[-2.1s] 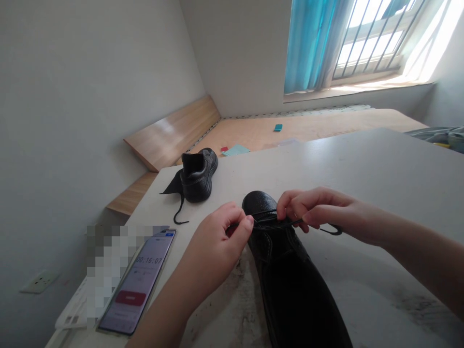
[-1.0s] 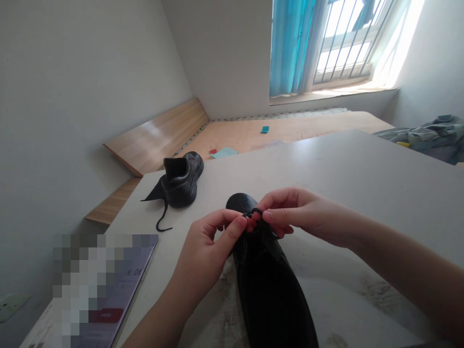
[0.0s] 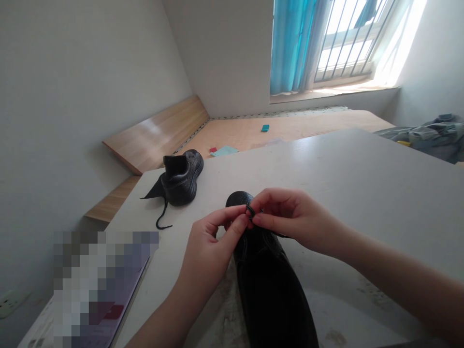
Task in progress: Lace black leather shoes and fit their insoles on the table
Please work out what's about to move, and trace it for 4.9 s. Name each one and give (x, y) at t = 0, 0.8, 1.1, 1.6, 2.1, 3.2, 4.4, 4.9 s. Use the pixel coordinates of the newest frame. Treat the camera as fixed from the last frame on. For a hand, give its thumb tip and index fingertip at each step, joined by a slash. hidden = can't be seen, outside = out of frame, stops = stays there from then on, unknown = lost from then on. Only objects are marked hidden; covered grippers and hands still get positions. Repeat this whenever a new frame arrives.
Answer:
left hand: (250, 215)/(251, 208) (251, 217)/(249, 229) (249, 212)/(252, 221) (249, 220)/(250, 218) (248, 224)/(256, 219) (244, 229)/(241, 237) (237, 228)/(224, 249) (239, 224)/(225, 245)
right hand: (250, 221)/(249, 217) (250, 223)/(259, 223) (253, 223)/(262, 229) (257, 226)/(257, 230) (255, 224)/(259, 228) (253, 206)/(262, 222) (260, 189)/(260, 204) (265, 224)/(270, 233)

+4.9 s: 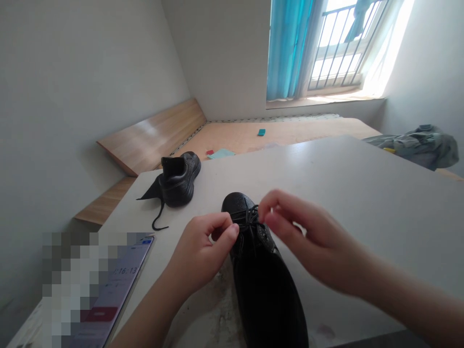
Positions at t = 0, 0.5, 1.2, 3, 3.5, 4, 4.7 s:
black leather shoe: (261, 274) (277, 269) (392, 167) (404, 160) stops
black leather shoe: (179, 179) (179, 179) (179, 179) (179, 179) (179, 179) (179, 179) (191, 183)
left hand: (236, 223)/(222, 244) (232, 214)/(222, 242) (253, 234)/(252, 249) (259, 242)/(260, 254) (261, 244)/(260, 256) (249, 226)/(247, 223) (245, 235)/(241, 246)
right hand: (260, 222)/(265, 232) (304, 308)/(331, 307) (425, 173)/(439, 165) unknown

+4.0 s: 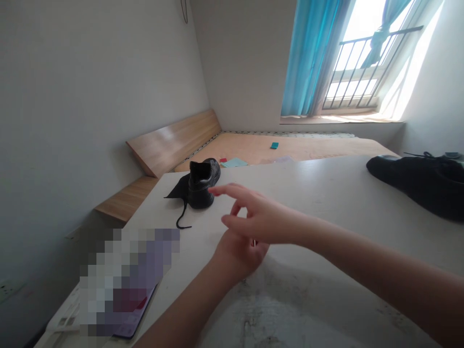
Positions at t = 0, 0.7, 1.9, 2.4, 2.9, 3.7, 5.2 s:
black leather shoe: (204, 183) (216, 188) (307, 256) (294, 225) (294, 225) (294, 225) (300, 261)
black insole: (178, 189) (178, 189) (264, 183) (352, 261) (375, 306) (445, 232) (412, 321)
left hand: (273, 235)/(270, 231) (273, 242)/(268, 252) (260, 225)/(274, 208) (327, 290)/(327, 310) (329, 272)/(302, 299) (391, 210)/(387, 247) (282, 209)/(280, 215)
right hand: (225, 218)/(208, 192) (209, 205)/(215, 196) (355, 276)/(318, 250) (343, 241)/(332, 238) (371, 299)/(368, 317) (357, 255)/(406, 190) (352, 278)/(349, 283)

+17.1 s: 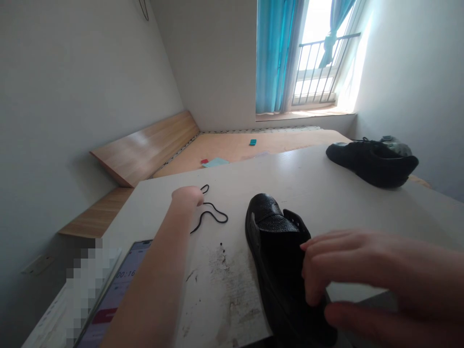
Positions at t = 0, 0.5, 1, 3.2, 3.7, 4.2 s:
black leather shoe: (287, 265) (284, 254) (284, 254) (284, 254) (286, 258) (286, 259)
black shoelace: (209, 208) (217, 211) (240, 212) (238, 166) (257, 188) (264, 191)
left hand: (206, 201)/(203, 196) (228, 191)/(225, 190) (251, 191)/(258, 192) (155, 141)/(154, 149) (288, 216)/(280, 222) (284, 220)/(282, 223)

